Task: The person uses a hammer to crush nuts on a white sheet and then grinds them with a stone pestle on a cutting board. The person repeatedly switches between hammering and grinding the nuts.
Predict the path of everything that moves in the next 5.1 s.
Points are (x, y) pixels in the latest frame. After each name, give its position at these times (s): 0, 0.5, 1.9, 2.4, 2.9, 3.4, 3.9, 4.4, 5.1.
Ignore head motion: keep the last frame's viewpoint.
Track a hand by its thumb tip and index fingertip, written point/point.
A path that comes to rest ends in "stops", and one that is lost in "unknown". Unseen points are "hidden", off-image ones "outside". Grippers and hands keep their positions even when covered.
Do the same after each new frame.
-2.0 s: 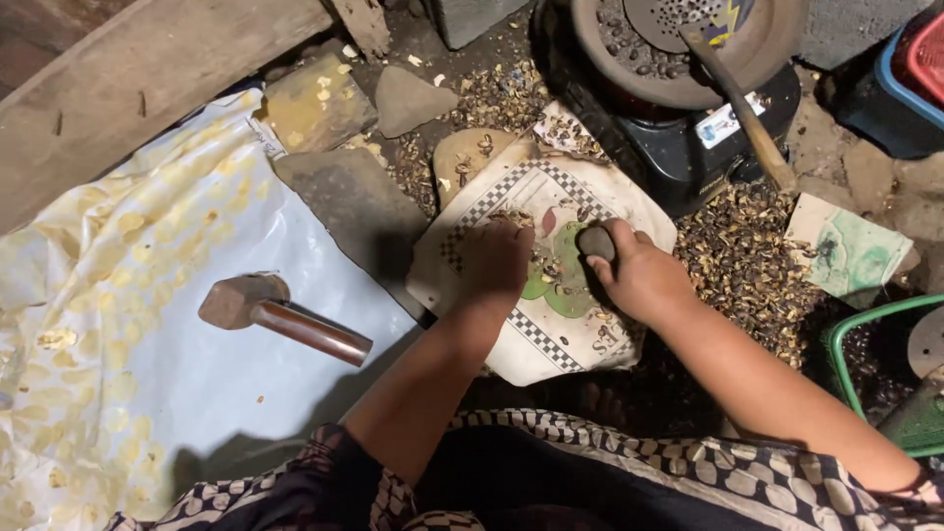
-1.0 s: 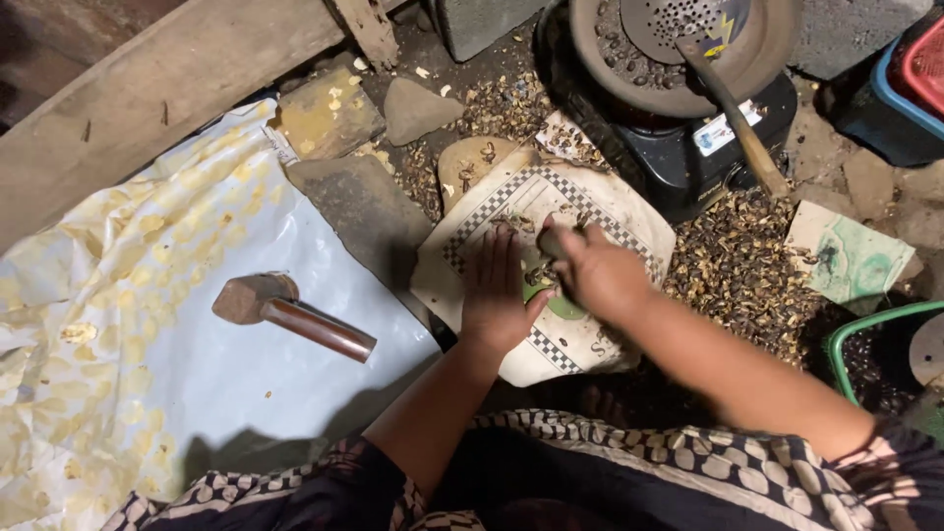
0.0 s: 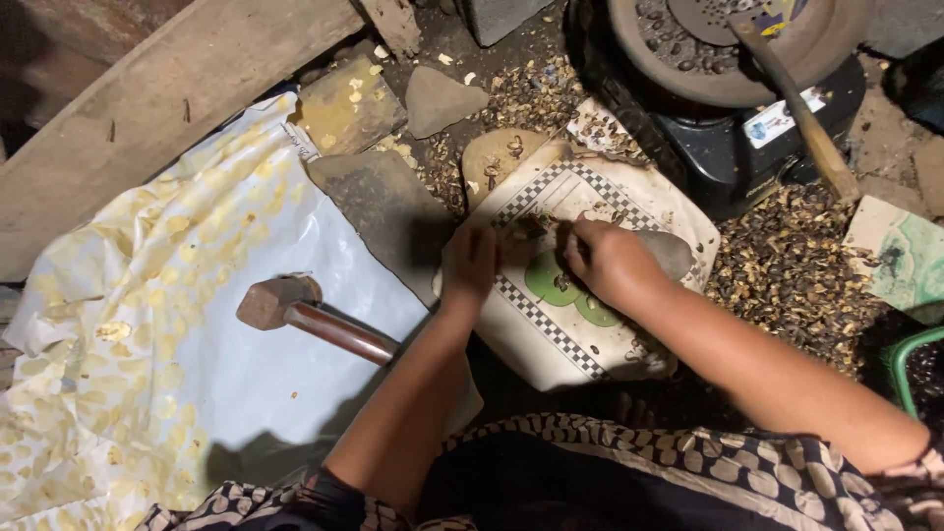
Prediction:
short metal hammer: (310, 317) (310, 317) (323, 310) (270, 198) (267, 239) (212, 214) (223, 236) (36, 236) (193, 259)
left hand: (498, 236)/(494, 238) (528, 242)/(526, 249) (286, 249)/(286, 239) (289, 254)/(283, 249) (241, 295)/(233, 282) (238, 275)/(236, 259) (245, 305)/(234, 298) (258, 278)/(257, 282) (237, 321)/(219, 314)
right hand: (569, 261)/(571, 250) (555, 284)/(554, 272) (320, 324)/(354, 308) (281, 219)/(296, 211) (282, 245)/(308, 221) (230, 236)/(261, 254) (239, 258)/(266, 224) (116, 258)/(144, 267) (221, 282)/(251, 253)

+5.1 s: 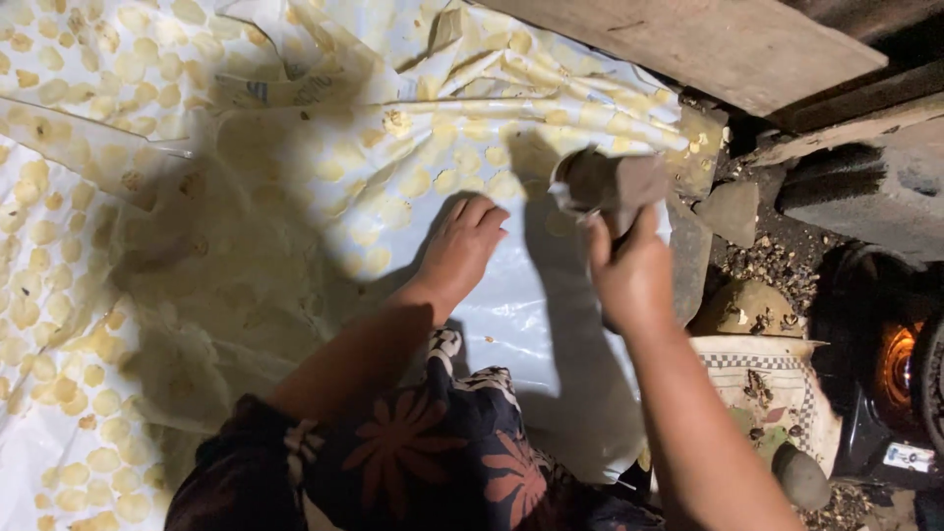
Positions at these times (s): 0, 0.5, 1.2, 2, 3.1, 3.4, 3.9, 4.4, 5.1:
short metal hammer: (617, 199) (754, 166) (571, 207) (589, 310) (640, 336) stops
left hand: (505, 235)/(503, 217) (524, 215)/(523, 176) (470, 225)/(480, 198) (503, 251)/(491, 194) (461, 247)/(447, 159) outside/(825, 467) (632, 530)/(662, 462) outside/(665, 485) outside/(655, 480)
right hand: (585, 223)/(619, 223) (698, 203)/(671, 264) (554, 228)/(586, 229) (575, 319)/(604, 316) outside outside outside outside outside

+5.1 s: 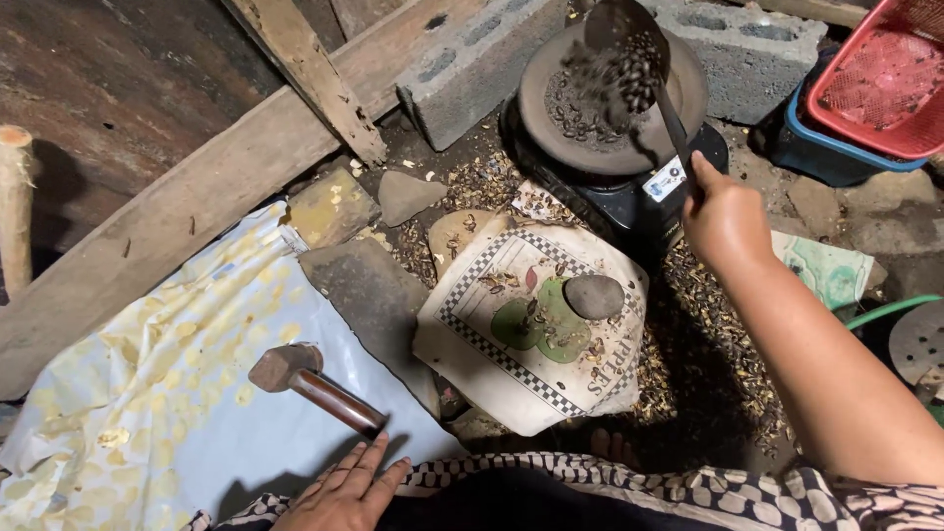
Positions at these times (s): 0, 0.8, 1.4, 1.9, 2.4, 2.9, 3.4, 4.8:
rounded grey stone pestle: (594, 296) (594, 296) (609, 299) (905, 256) (606, 340) (542, 351) stops
perforated ladle with yellow and blue label: (665, 106) (641, 139) (645, 152) (645, 152) (645, 152) (645, 152) (645, 152) (648, 142)
apple-print mat with checkered border: (533, 324) (533, 324) (539, 326) (665, 304) (540, 312) (537, 328) stops
left hand: outside/(409, 462) (427, 412)/(427, 368) (450, 303)/(430, 274) (669, 289)/(677, 245) (466, 296)/(446, 248) (506, 346)/(506, 324) stops
right hand: (694, 199)/(693, 156) (655, 195)/(673, 167) (610, 326)/(604, 272) (884, 275)/outside (624, 372)/(628, 305) (647, 359)/(648, 337) (666, 341)/(662, 309) (674, 198)/(675, 189)

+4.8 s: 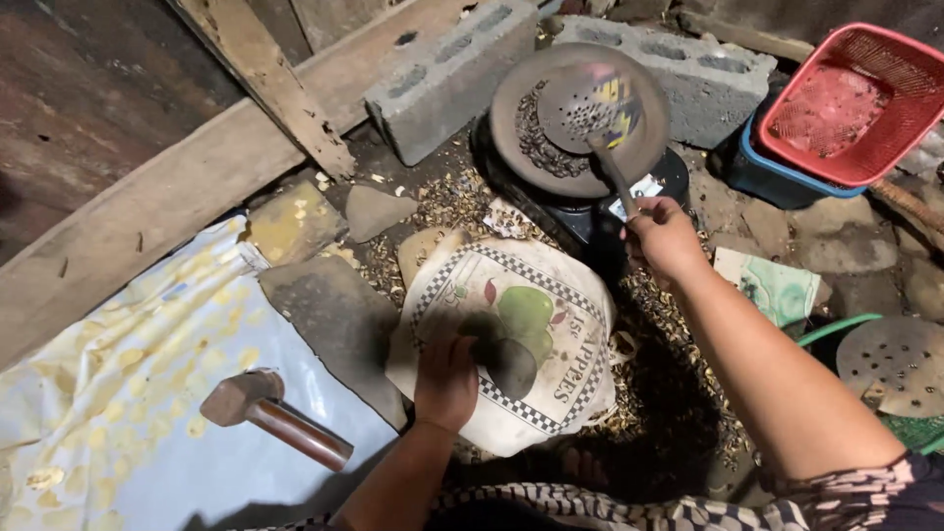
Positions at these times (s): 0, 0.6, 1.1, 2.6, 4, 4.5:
perforated ladle with yellow and blue label: (608, 159) (620, 143) (624, 139) (632, 169) (613, 189) (607, 209)
small handful of nuts: hidden hidden hidden hidden (581, 142) (570, 165)
left hand: (470, 355)/(473, 338) (467, 355)/(471, 337) (467, 357)/(472, 339) (467, 359)/(471, 339) (464, 368)/(470, 347) (486, 343)/(460, 316)
right hand: (631, 214)/(633, 205) (653, 238)/(654, 204) (659, 237)/(661, 208) (678, 228)/(673, 214) (674, 243)/(665, 226) (687, 286)/(678, 266)

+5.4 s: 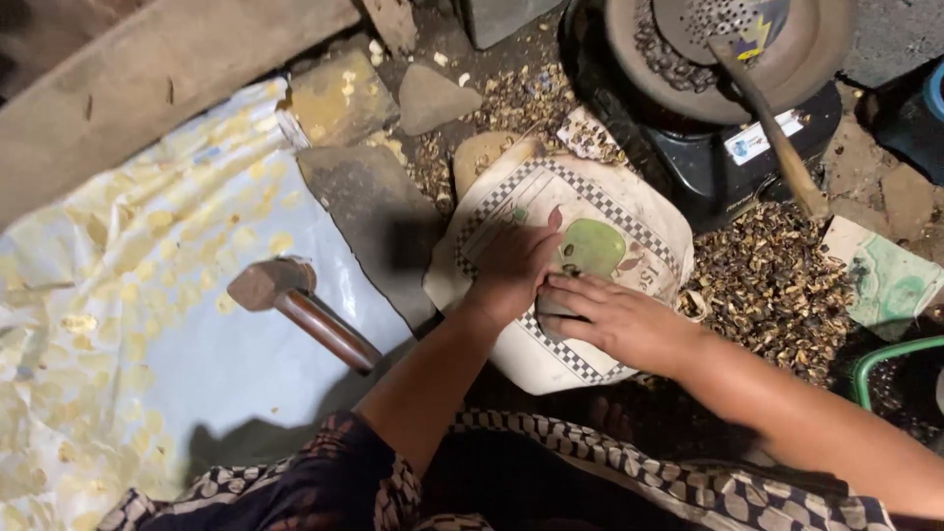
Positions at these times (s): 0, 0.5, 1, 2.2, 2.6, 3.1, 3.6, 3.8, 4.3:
rounded grey stone pestle: (558, 310) (629, 316) (630, 286) (621, 263) (583, 287) (596, 259) (580, 254) (571, 243) (559, 238)
left hand: (552, 265)/(563, 240) (574, 271)/(574, 260) (563, 275)/(566, 257) (573, 290)/(572, 277) (545, 274)/(551, 254) (563, 276)/(560, 257) (540, 263)/(538, 250) (545, 265)/(539, 245) (525, 255)/(523, 242)
right hand: (576, 324)/(562, 311) (618, 302)/(624, 274) (609, 300)/(641, 272) (607, 274)/(623, 234) (569, 291)/(573, 252) (575, 271)/(581, 231) (564, 267)/(571, 228) (555, 258)/(563, 220) (549, 251)/(554, 214)

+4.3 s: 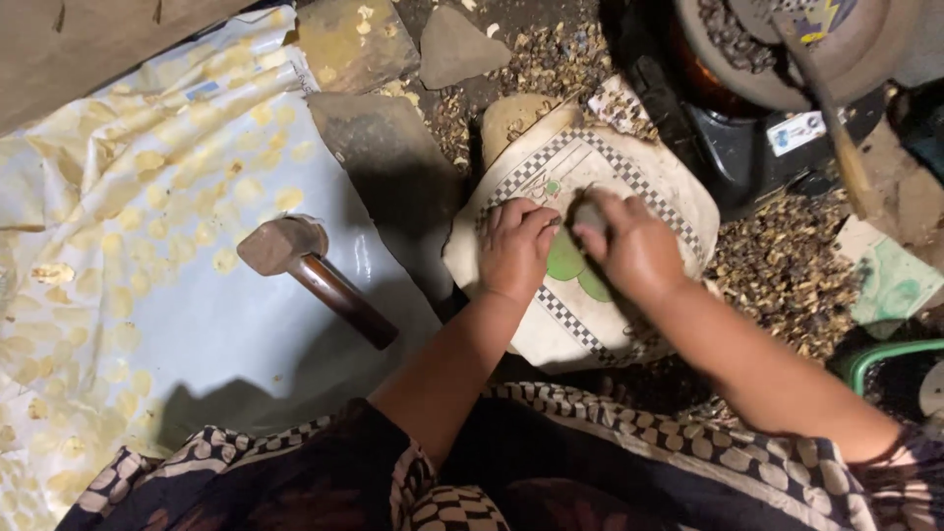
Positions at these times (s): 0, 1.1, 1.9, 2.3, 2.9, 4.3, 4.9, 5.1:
rounded grey stone pestle: (590, 220) (603, 216) (658, 205) (651, 225) stops
small handful of nuts: (614, 256) (614, 256) (614, 256) (614, 256) (614, 256) (598, 274) hidden hidden
left hand: (555, 235)/(555, 220) (582, 234)/(583, 185) (585, 258)/(579, 220) (606, 234)/(604, 222) (548, 224)/(549, 223) (580, 244)/(605, 241) (553, 210)/(568, 218) (537, 209)/(535, 221)
right hand: (584, 233)/(592, 194) (594, 223)/(609, 181) (651, 227)/(650, 184) (640, 302)/(643, 287) (605, 271)/(611, 261) (630, 255)/(623, 234) (616, 259)/(610, 243) (577, 261)/(570, 247)

